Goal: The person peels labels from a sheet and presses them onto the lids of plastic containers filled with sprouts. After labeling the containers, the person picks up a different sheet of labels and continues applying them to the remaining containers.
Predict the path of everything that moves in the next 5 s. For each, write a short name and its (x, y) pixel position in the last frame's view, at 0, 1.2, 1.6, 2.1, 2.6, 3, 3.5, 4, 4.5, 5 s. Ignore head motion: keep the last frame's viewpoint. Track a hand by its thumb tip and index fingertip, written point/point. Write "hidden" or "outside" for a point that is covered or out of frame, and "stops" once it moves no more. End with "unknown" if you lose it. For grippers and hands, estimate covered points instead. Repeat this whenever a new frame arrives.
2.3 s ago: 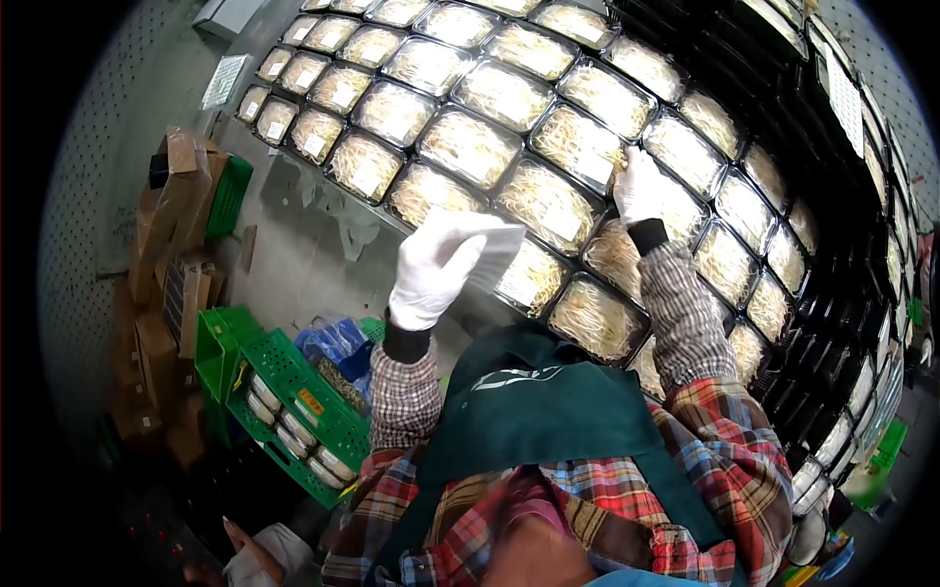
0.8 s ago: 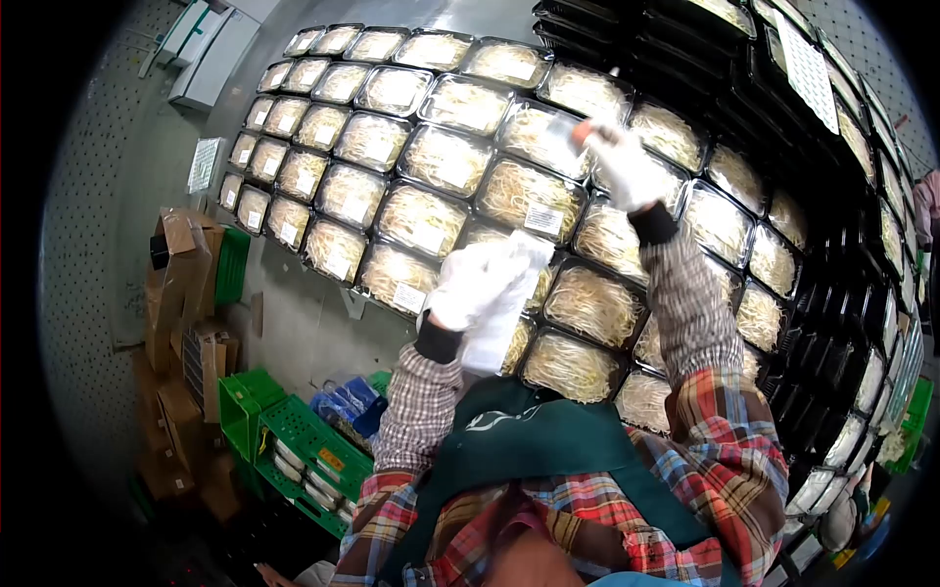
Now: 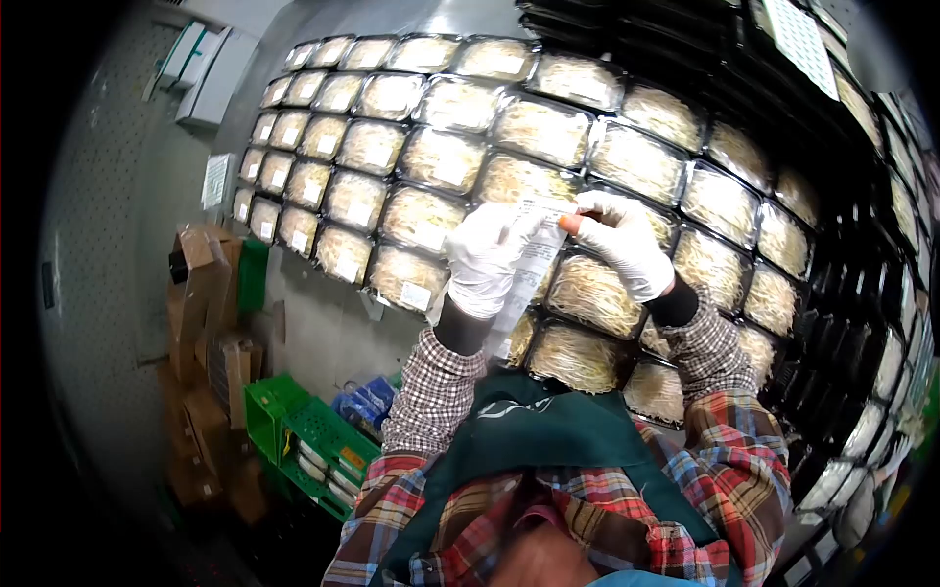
strip of white labels: (526, 271) (500, 283) (575, 317) (542, 325) (559, 357) (547, 382) (541, 401) (515, 461) (525, 484) (536, 478)
left hand: (532, 223)/(529, 208) (496, 240)/(500, 233) (606, 282)/(600, 275) (543, 293)/(551, 264) (568, 322)/(553, 323) (547, 365)/(560, 348) (542, 381)/(532, 381) (513, 457)/(529, 447) (539, 484)/(544, 479) (534, 471)/(538, 469)
right hand: (566, 225)/(562, 219) (615, 93)/(614, 95) (622, 264)/(616, 264) (646, 176)/(667, 191) (589, 326)/(587, 328) (630, 242)/(651, 249) (563, 395)/(558, 387) (623, 319)/(637, 312) (612, 413)/(615, 417) (567, 450)/(571, 437)

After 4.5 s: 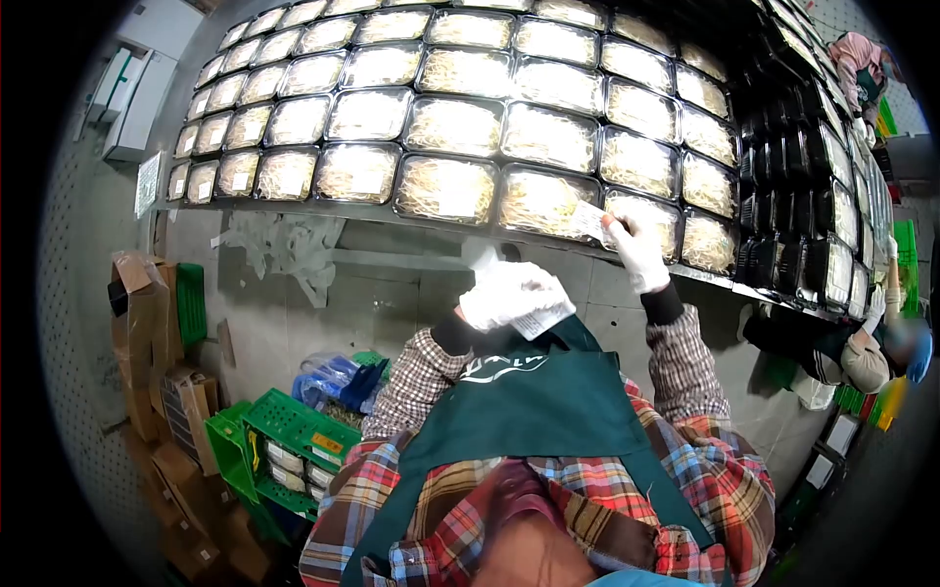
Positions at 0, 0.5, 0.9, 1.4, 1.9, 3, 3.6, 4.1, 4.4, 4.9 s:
strip of white labels: (542, 313) (554, 292) (628, 324) (650, 297) (671, 260) (675, 214) (673, 170) (674, 135) (663, 124) (675, 118)
left hand: (559, 302)/(562, 299) (548, 278)/(551, 280) (634, 319)/(633, 313) (651, 285)/(658, 278) (687, 239)/(680, 235) (676, 202)/(679, 190) (676, 138)/(671, 138) (660, 101)/(658, 84) (659, 86)/(652, 89) (663, 109)/(666, 91)
right hand: (604, 220)/(607, 228) (572, 272)/(570, 261) (693, 256)/(691, 255) (673, 242)/(683, 244) (683, 250)/(678, 249) (676, 122)/(682, 131) (695, 130)/(682, 123) (659, 73)/(676, 68) (676, 101)/(661, 99) (662, 32)/(669, 36)

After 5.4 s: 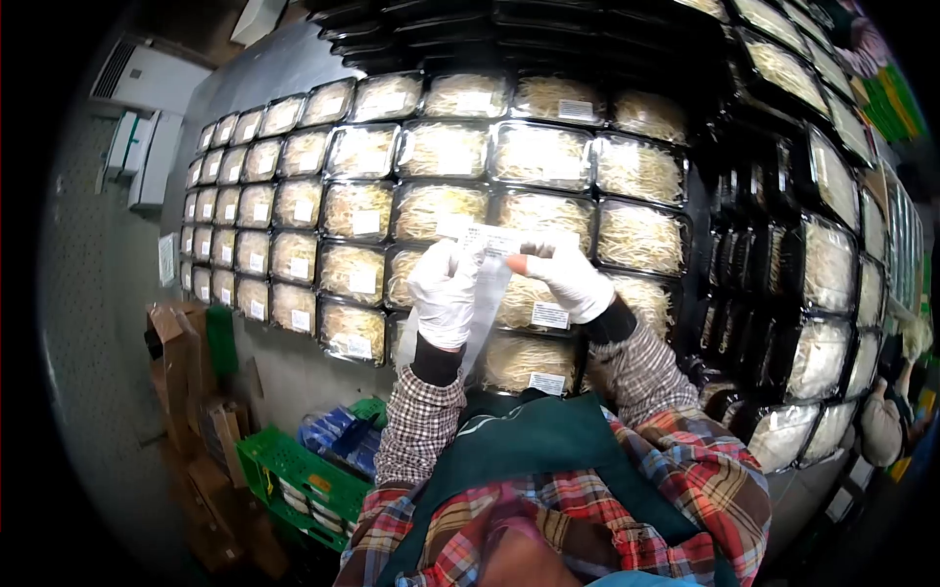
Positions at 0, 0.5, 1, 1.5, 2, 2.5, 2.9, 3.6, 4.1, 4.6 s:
strip of white labels: (486, 286) (485, 295) (498, 318) (497, 316) (532, 343) (503, 382) (528, 369) (523, 394) (567, 428) (525, 445)
left hand: (475, 249)/(466, 258) (492, 249)/(492, 235) (513, 278)/(521, 265) (502, 272)/(501, 241) (540, 309)/(534, 311) (507, 348)/(515, 327) (539, 335)/(535, 332) (524, 369)/(530, 363) (557, 421)/(561, 408) (508, 431)/(519, 432)
right hand: (510, 259)/(497, 251) (604, 146)/(592, 147) (686, 126)/(692, 136) (686, 131)/(699, 127) (564, 290)/(559, 282) (667, 182)/(687, 178) (548, 352)/(541, 335) (638, 285)/(642, 278) (664, 344)/(669, 342) (555, 428)/(555, 401)

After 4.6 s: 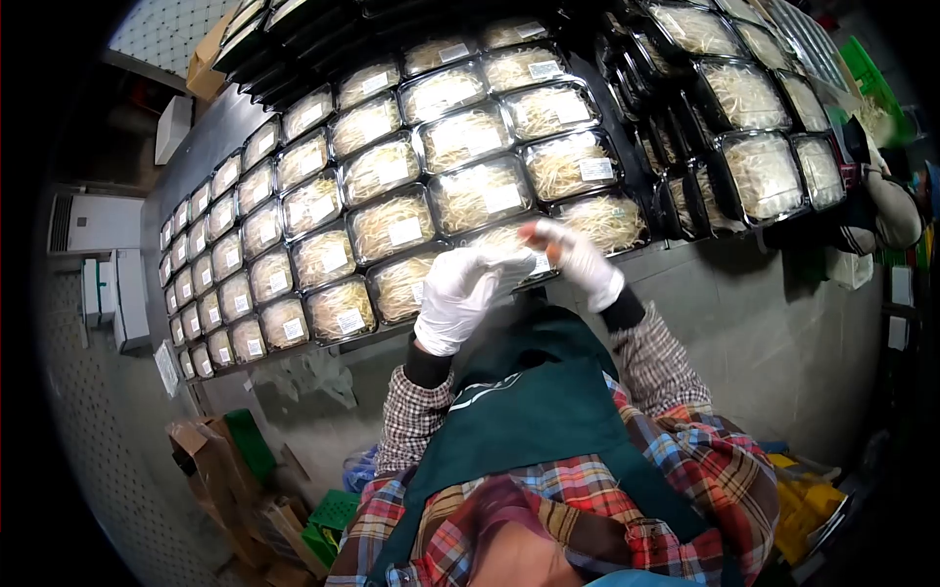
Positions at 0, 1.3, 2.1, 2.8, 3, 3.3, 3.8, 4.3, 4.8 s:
strip of white labels: (511, 271) (494, 333) (426, 337) hidden hidden hidden hidden hidden hidden
left hand: (487, 265)/(497, 256) (488, 354)/(486, 334) (395, 331)/(397, 337) (398, 344)/(398, 347) (400, 345)/(400, 346) (398, 339)/(398, 340) (398, 338)/(400, 346) (401, 344)/(402, 355) (394, 348)/(375, 352)
right hand: (536, 250)/(524, 231) (511, 331)/(506, 315) (530, 209)/(527, 198) (553, 30)/(558, 28) (548, 26)/(553, 30) (544, 30)/(548, 31) (533, 17)/(536, 19) (536, 27)/(547, 20) outside

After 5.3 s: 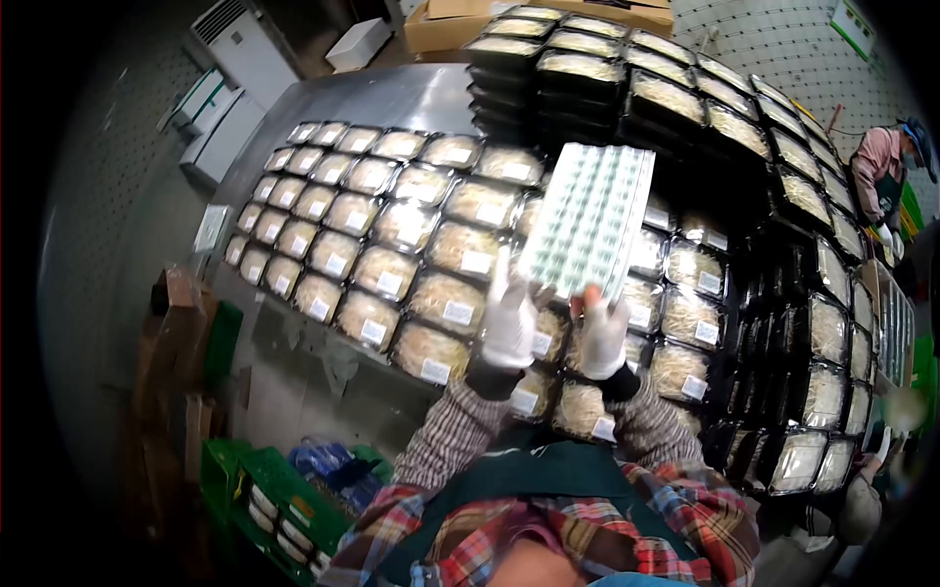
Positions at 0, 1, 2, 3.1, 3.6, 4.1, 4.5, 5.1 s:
sheet of round green stickers: (587, 223) (490, 412) (511, 412) (546, 341) (556, 330) (553, 347) (551, 342) (546, 342)
left hand: (523, 276)/(515, 249) (421, 389)/(421, 383) (484, 374)/(490, 365) (513, 301)/(509, 287) (528, 296)/(526, 295) (518, 297)/(518, 302) (511, 292)/(512, 301) (501, 311)/(506, 302)
right hand: (587, 289)/(583, 280) (539, 409)/(571, 371) (706, 379)/(732, 370) (719, 268)/(728, 266) (589, 301)/(586, 284) (702, 224)/(707, 210) (725, 231)/(736, 212) (663, 230)/(665, 234)

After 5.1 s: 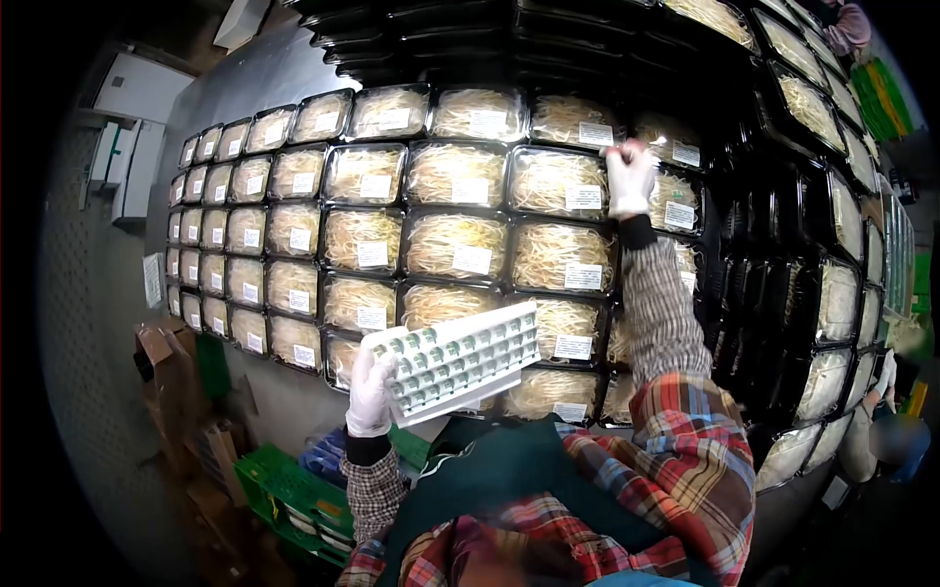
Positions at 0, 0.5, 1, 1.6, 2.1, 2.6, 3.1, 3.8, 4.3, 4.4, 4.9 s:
sheet of round green stickers: (460, 361) (455, 377) (416, 439) (403, 454) (394, 433) (414, 472) (385, 502) (330, 467) (314, 475) (313, 474) (321, 438)
left hand: (389, 354)/(395, 334) (394, 363)/(399, 350) (376, 398)/(394, 402) (349, 438)/(349, 419) (331, 425)/(332, 406) (372, 451)/(374, 432) (362, 491)/(365, 479) (298, 457)/(292, 441) (282, 457)/(281, 450) (282, 454)/(282, 449) (280, 429)/(281, 422)
right hand: (607, 155)/(611, 158) (499, 258)/(497, 243) (412, 427)/(397, 431) (615, 261)/(624, 237) (597, 353)/(614, 346) (564, 407)/(572, 406) (456, 415)/(456, 413) (372, 470)/(375, 461) (340, 470)/(322, 455) (338, 468)/(324, 463) (463, 321)/(468, 298)

